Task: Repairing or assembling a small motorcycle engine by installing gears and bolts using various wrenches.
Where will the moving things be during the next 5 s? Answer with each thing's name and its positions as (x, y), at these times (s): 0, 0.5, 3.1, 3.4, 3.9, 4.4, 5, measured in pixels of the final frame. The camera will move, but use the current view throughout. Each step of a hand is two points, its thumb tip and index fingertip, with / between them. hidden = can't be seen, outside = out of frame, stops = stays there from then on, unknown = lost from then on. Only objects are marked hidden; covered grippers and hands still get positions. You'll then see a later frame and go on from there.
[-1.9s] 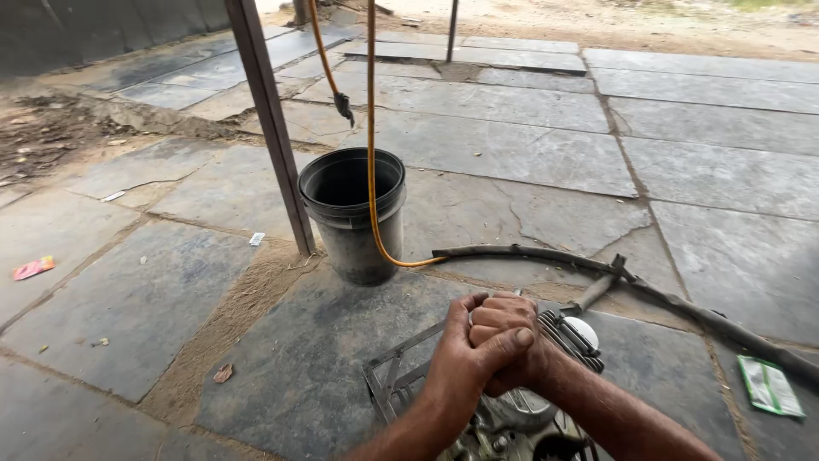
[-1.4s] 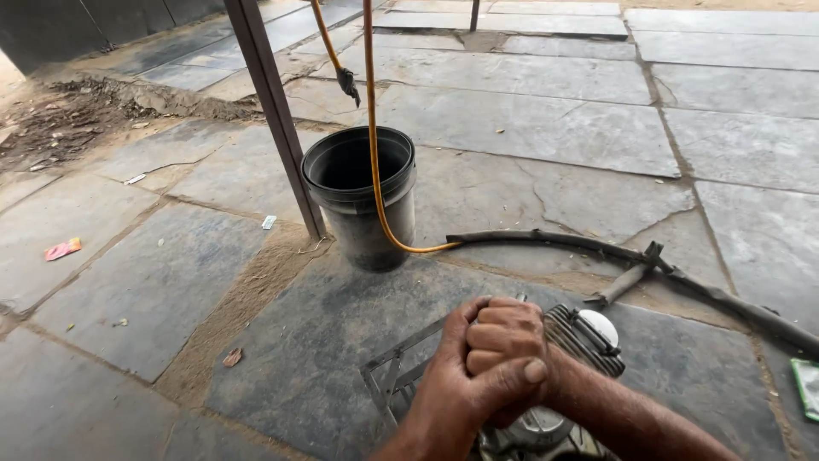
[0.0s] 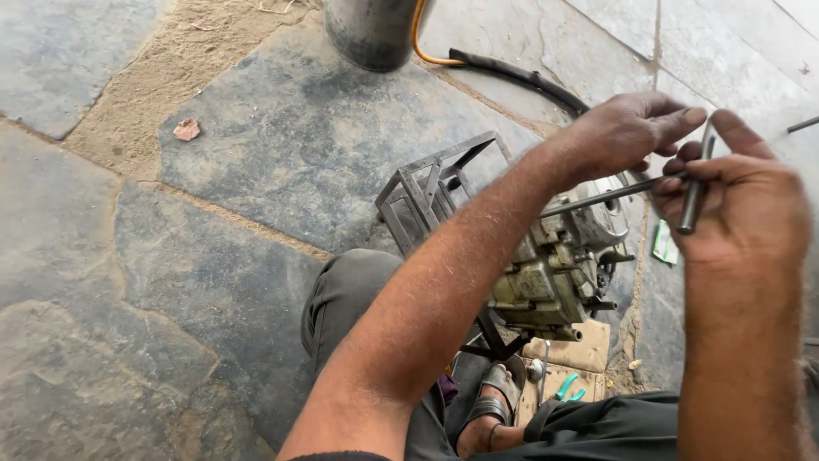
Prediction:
steel T-handle socket wrench: (646, 186) (705, 163) (642, 134) (692, 178) (688, 183) (654, 231) (626, 183)
left hand: (695, 111)/(686, 115) (631, 204)/(631, 208) (651, 94)/(647, 111) (762, 193)/(727, 129) (681, 99)/(616, 57) (594, 237)/(596, 227) (542, 193)/(531, 174)
right hand: (707, 157)/(729, 114) (761, 145)/(740, 80) (654, 121)/(671, 137) (676, 143)/(672, 163) (787, 169)/(717, 148) (758, 137)/(693, 215) (651, 151)/(629, 158)

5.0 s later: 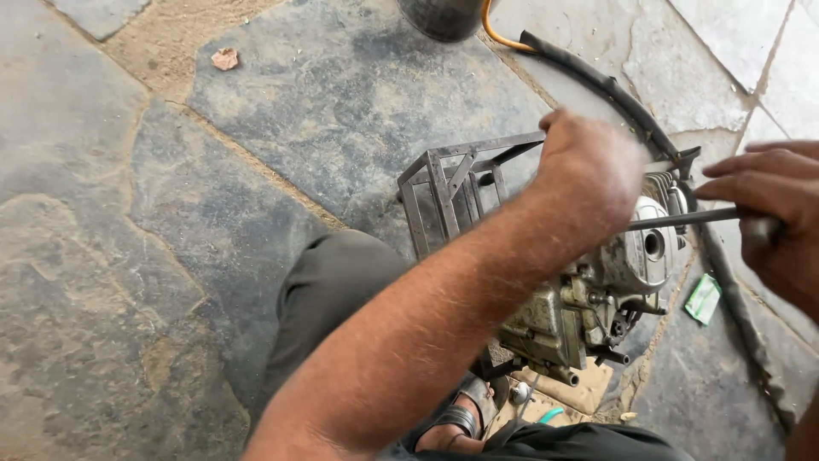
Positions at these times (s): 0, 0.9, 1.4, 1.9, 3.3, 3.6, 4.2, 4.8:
steel T-handle socket wrench: (691, 219) (656, 222) (740, 199) (728, 176) (719, 164) (717, 164) (785, 137) (777, 101)
left hand: (589, 206)/(581, 181) (605, 196)/(620, 145) (589, 194)/(610, 158) (639, 200)/(649, 188) (642, 189)/(643, 184) (651, 187)/(655, 176) outside (808, 20)/(801, 56)
right hand: (733, 190)/(703, 191) outside/(798, 188) unknown

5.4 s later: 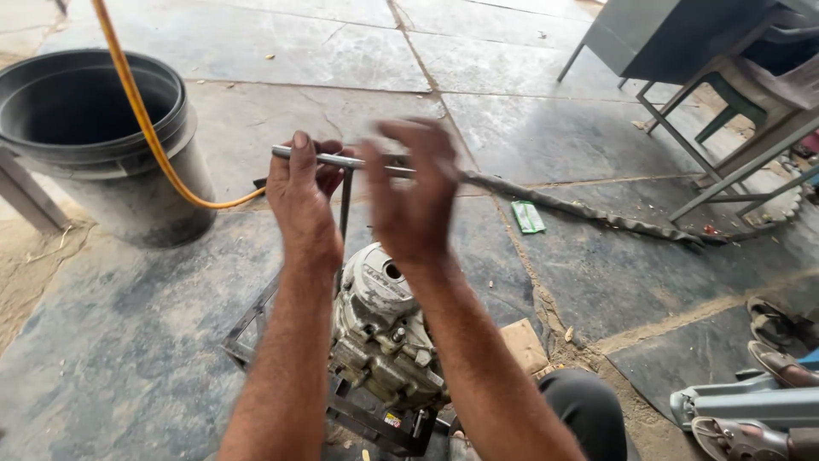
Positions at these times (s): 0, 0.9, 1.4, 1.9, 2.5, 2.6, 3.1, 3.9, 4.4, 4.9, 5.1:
steel T-handle socket wrench: (347, 192) (319, 193) (323, 233) (320, 212) (354, 207) (350, 215) (356, 219) (349, 207) (352, 190) (354, 186) (341, 196)
left hand: (294, 139)/(312, 151) (343, 244)/(331, 221) (342, 229)/(335, 221) (341, 241)/(332, 199) (348, 261)/(345, 249) (352, 262)/(346, 243) (359, 241)/(361, 236) (358, 237)/(345, 236) (350, 224)/(347, 214) (369, 225)/(359, 220) (364, 215)/(359, 215)
right hand: (367, 148)/(375, 139) (292, 208)/(302, 217) (319, 210)/(318, 191) (313, 245)/(299, 212) (376, 179)/(333, 217) (382, 171)/(324, 199) (372, 218)/(349, 204) (351, 229)/(337, 209) (354, 220)/(341, 198) (417, 142)/(428, 149) (343, 181)/(359, 165)

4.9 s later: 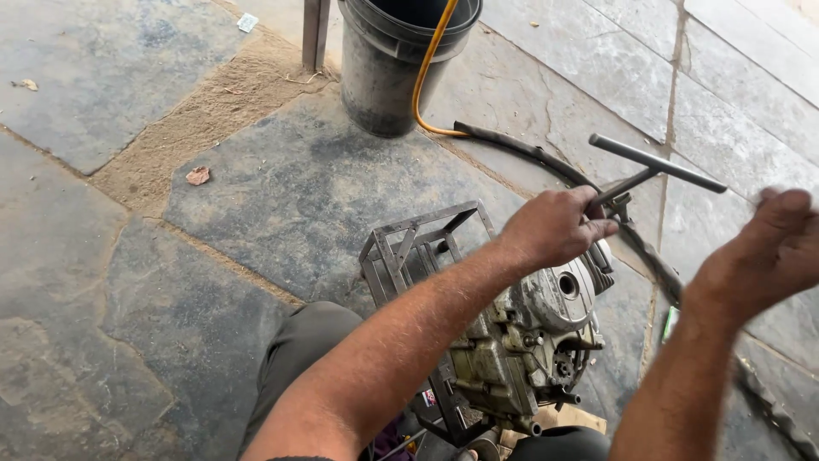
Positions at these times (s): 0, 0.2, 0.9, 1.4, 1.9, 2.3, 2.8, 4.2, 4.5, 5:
steel T-handle socket wrench: (623, 187) (620, 188) (620, 191) (620, 190) (613, 190) (605, 189) (602, 191) (535, 267) (532, 270) (564, 253)
left hand: (611, 230)/(594, 219) (611, 218)/(594, 215) (625, 213)/(601, 214) (626, 220)/(603, 209) (623, 221)/(605, 209) (609, 207)/(600, 203) (608, 204)/(599, 189) (514, 302)/(516, 287) (531, 312)/(513, 295) (571, 297)/(549, 279)
right hand: (771, 187)/(745, 201) (676, 176)/(693, 171) (687, 172)/(669, 137) (625, 165)/(635, 109) (604, 160)/(613, 154) (599, 141)/(632, 178) (601, 117)/(633, 163) (536, 242)/(565, 245) (527, 252)/(555, 251) (574, 211)/(575, 216)

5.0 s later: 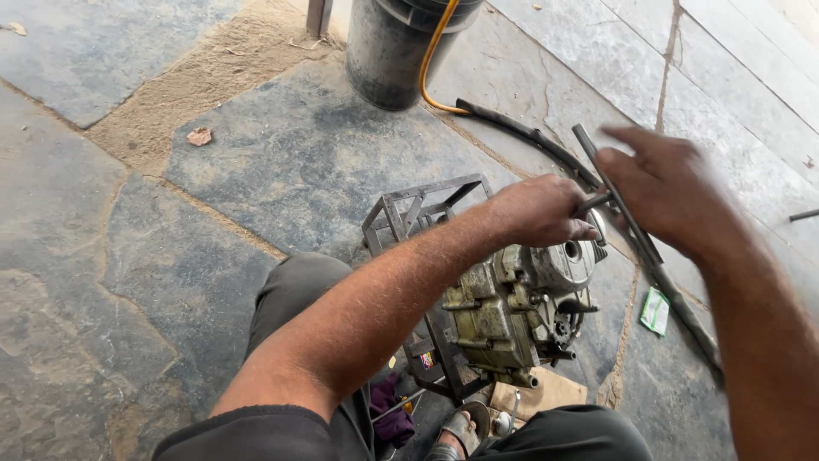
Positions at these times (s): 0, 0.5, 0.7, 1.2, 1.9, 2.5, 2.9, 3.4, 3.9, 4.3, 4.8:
steel T-handle socket wrench: (594, 201) (588, 211) (598, 215) (591, 228) (600, 227) (593, 226) (602, 223) (600, 221) (603, 208) (608, 205) (600, 208)
left hand: (596, 242)/(572, 229) (586, 247)/(569, 239) (585, 253)/(571, 246) (581, 266)/(577, 254) (585, 260)/(576, 251) (595, 261)/(584, 243) (599, 277)/(591, 262) (600, 268)/(581, 249) (599, 253)/(588, 249) (600, 252)/(592, 247) (597, 258)/(585, 241)
right hand: (610, 157)/(608, 164) (607, 224)/(611, 206) (645, 178)/(616, 146) (577, 241)/(588, 209) (620, 202)/(665, 132) (620, 222)/(618, 205) (583, 238)/(568, 184) (604, 240)/(601, 244) (612, 213)/(598, 231) (614, 205)/(602, 225) (605, 203)/(618, 212)

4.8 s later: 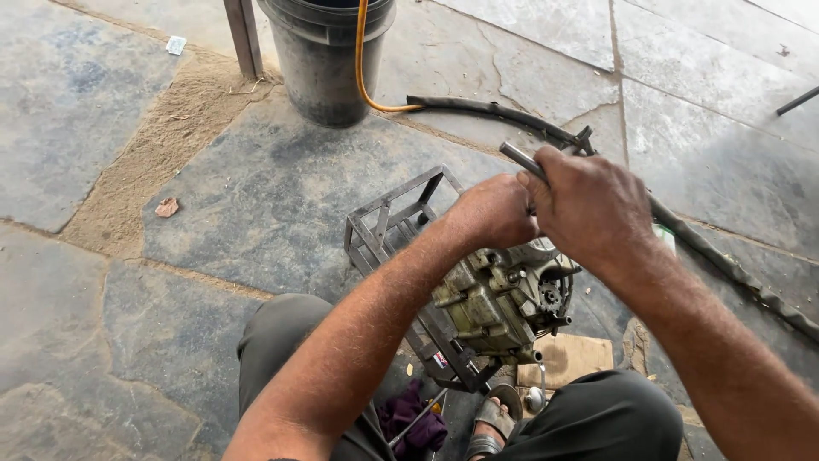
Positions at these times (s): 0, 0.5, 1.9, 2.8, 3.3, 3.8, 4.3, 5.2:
steel T-handle socket wrench: (531, 179) (570, 194) (560, 242) (577, 231) (585, 251) (569, 230) (565, 232) (579, 272)
left hand: (545, 228)/(533, 213) (587, 209)/(567, 227) (565, 276)/(566, 252) (576, 281)/(569, 266) (580, 278)/(563, 265) (582, 269)/(570, 254) (582, 269)/(573, 252) (561, 299)/(561, 283)
right hand: (526, 176)/(545, 179) (574, 150)/(592, 155) (548, 229)/(580, 168) (588, 254)/(617, 246) (583, 249)/(604, 242) (573, 235)/(592, 215) (594, 246)/(573, 195) (551, 298)/(574, 266)

